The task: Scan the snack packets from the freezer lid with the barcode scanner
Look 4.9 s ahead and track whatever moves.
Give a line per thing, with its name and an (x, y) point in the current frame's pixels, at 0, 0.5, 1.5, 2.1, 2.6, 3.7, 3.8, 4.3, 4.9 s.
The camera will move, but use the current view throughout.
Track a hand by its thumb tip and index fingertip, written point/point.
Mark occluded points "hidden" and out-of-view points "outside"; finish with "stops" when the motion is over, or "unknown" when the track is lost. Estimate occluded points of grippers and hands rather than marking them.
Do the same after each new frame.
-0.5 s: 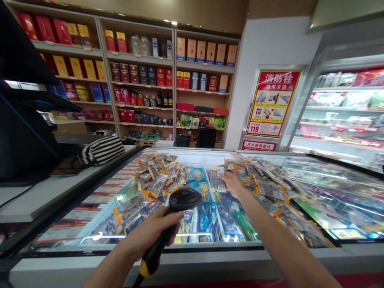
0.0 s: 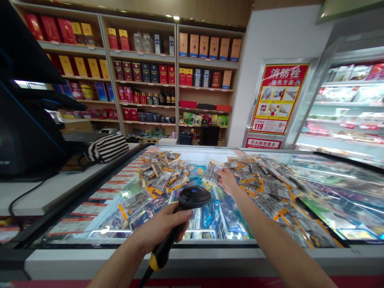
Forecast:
black and yellow barcode scanner: (179, 218) (155, 217) (179, 212) (180, 219) (181, 218) (191, 191) (196, 193) (199, 191) (186, 195)
clear snack packet with orange ends: (212, 174) (188, 174) hidden hidden hidden hidden hidden hidden hidden
clear snack packet with orange ends: hidden hidden (235, 178) (214, 177) (216, 178) hidden hidden hidden hidden
clear snack packet with orange ends: hidden hidden hidden hidden hidden hidden hidden (261, 176) (223, 170)
left hand: (192, 211)/(189, 221) (170, 206)/(165, 219) (190, 206)/(186, 216) (190, 211)/(188, 218) (189, 210)/(187, 218) (201, 181)/(199, 189) (205, 181)/(203, 190) (209, 181)/(206, 188) (195, 184)/(193, 193)
right hand: (217, 172)/(217, 170) (193, 169)/(198, 167) (234, 174)/(234, 172) (220, 175)/(220, 174) (221, 175)/(223, 174) (207, 174)/(208, 170) (228, 174)/(227, 170) (258, 174)/(262, 177) (225, 170)/(225, 170)

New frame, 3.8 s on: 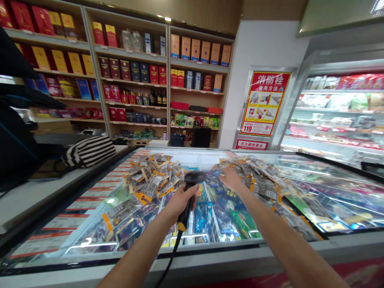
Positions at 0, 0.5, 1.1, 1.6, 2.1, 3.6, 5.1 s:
black and yellow barcode scanner: (188, 198) (192, 195) (178, 200) (180, 200) (154, 195) (164, 212) (157, 208)
clear snack packet with orange ends: hidden (251, 178) (215, 173) (209, 177) (184, 177) stops
left hand: (198, 185)/(195, 194) (202, 184)/(199, 192) (188, 188)/(185, 197) (189, 186)/(189, 195) (164, 182)/(164, 195) (178, 199)/(173, 209) (169, 196)/(166, 206)
right hand: (220, 176)/(219, 172) (249, 175)/(253, 178) (217, 172)/(218, 172) (211, 176)/(212, 175) (187, 173)/(190, 171) (227, 175)/(228, 174) (222, 171)/(221, 172)

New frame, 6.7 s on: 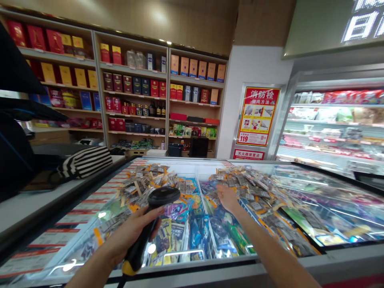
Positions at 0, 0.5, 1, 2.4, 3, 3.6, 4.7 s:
black and yellow barcode scanner: (149, 222) (152, 223) (162, 224) (168, 219) (169, 215) (171, 210) (170, 214)
clear snack packet with orange ends: (215, 196) (211, 195) (213, 188) (213, 189) (213, 189) (214, 190) (216, 194)
left hand: (165, 207)/(160, 225) (167, 209)/(162, 219) (173, 210)/(171, 220) (176, 205)/(178, 215) (179, 200)/(180, 210) (181, 195)/(181, 205) (182, 200)/(181, 209)
right hand: (221, 193)/(215, 187) (216, 202)/(219, 197) (215, 189)/(216, 185) (218, 191)/(219, 188) (217, 192)/(218, 188) (218, 193)/(220, 189) (221, 194)/(218, 191)

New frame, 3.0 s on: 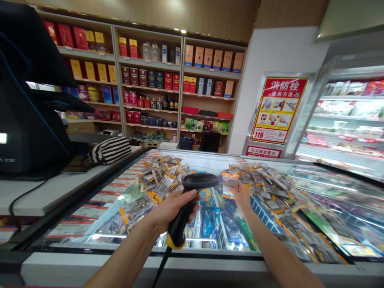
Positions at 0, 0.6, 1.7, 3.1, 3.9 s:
black and yellow barcode scanner: (187, 203) (189, 199) (188, 202) (186, 216) (183, 211)
left hand: (196, 190)/(197, 199) (199, 186)/(198, 195) (200, 191)/(198, 199) (197, 207)/(196, 214) (195, 200)/(193, 210)
right hand: (230, 187)/(231, 183) (231, 188)/(233, 184) (234, 189)/(231, 185) (236, 174)/(235, 173) (234, 172)/(233, 174)

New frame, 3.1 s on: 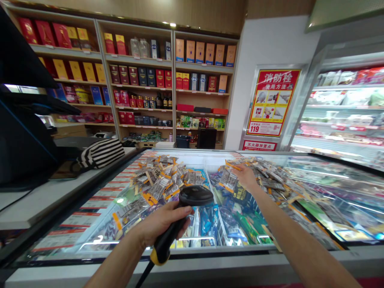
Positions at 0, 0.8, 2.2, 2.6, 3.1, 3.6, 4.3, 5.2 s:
black and yellow barcode scanner: (180, 218) (177, 213) (168, 215) (174, 218) (182, 214) (184, 213) (154, 213) (178, 213)
clear snack packet with orange ends: (228, 179) (224, 181) (206, 185) (206, 185) hidden hidden hidden hidden
clear snack packet with orange ends: hidden hidden (251, 187) (243, 179) (226, 186) (227, 188) (204, 182) (206, 184)
left hand: (191, 207)/(191, 214) (189, 201)/(187, 211) (180, 202)/(177, 215) (186, 204)/(184, 214) (195, 201)/(192, 210) (195, 198)/(196, 209) (166, 196)/(165, 209) (190, 198)/(187, 209)
right hand: (232, 170)/(231, 169) (230, 168)/(229, 170) (256, 194)/(252, 183) (242, 175)/(246, 173) (228, 181)/(229, 176) (228, 187)/(229, 181) (201, 168)/(204, 166) (227, 184)/(227, 182)

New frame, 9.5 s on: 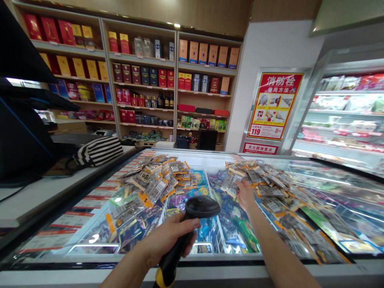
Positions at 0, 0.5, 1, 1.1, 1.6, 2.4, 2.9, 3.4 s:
black and yellow barcode scanner: (185, 231) (187, 231) (151, 223) (147, 225) (170, 224) (175, 224) (172, 226) (169, 224)
clear snack packet with orange ends: (230, 184) (229, 184) (197, 185) (184, 181) hidden hidden hidden hidden
clear snack packet with orange ends: hidden hidden (281, 246) (281, 246) (281, 246) (233, 203) (227, 203) (219, 182)
left hand: (198, 220)/(196, 229) (200, 217)/(198, 227) (163, 206)/(162, 220) (160, 207)/(159, 221) (182, 210)/(182, 222) (189, 209)/(188, 219) (186, 210)/(184, 222) (181, 209)/(179, 221)
right hand: (236, 181)/(237, 179) (234, 181)/(236, 179) (198, 175)/(202, 173) (191, 176)/(196, 175) (253, 223)/(251, 205) (228, 203)/(229, 192) (228, 203)/(231, 201) (218, 188)/(221, 181)

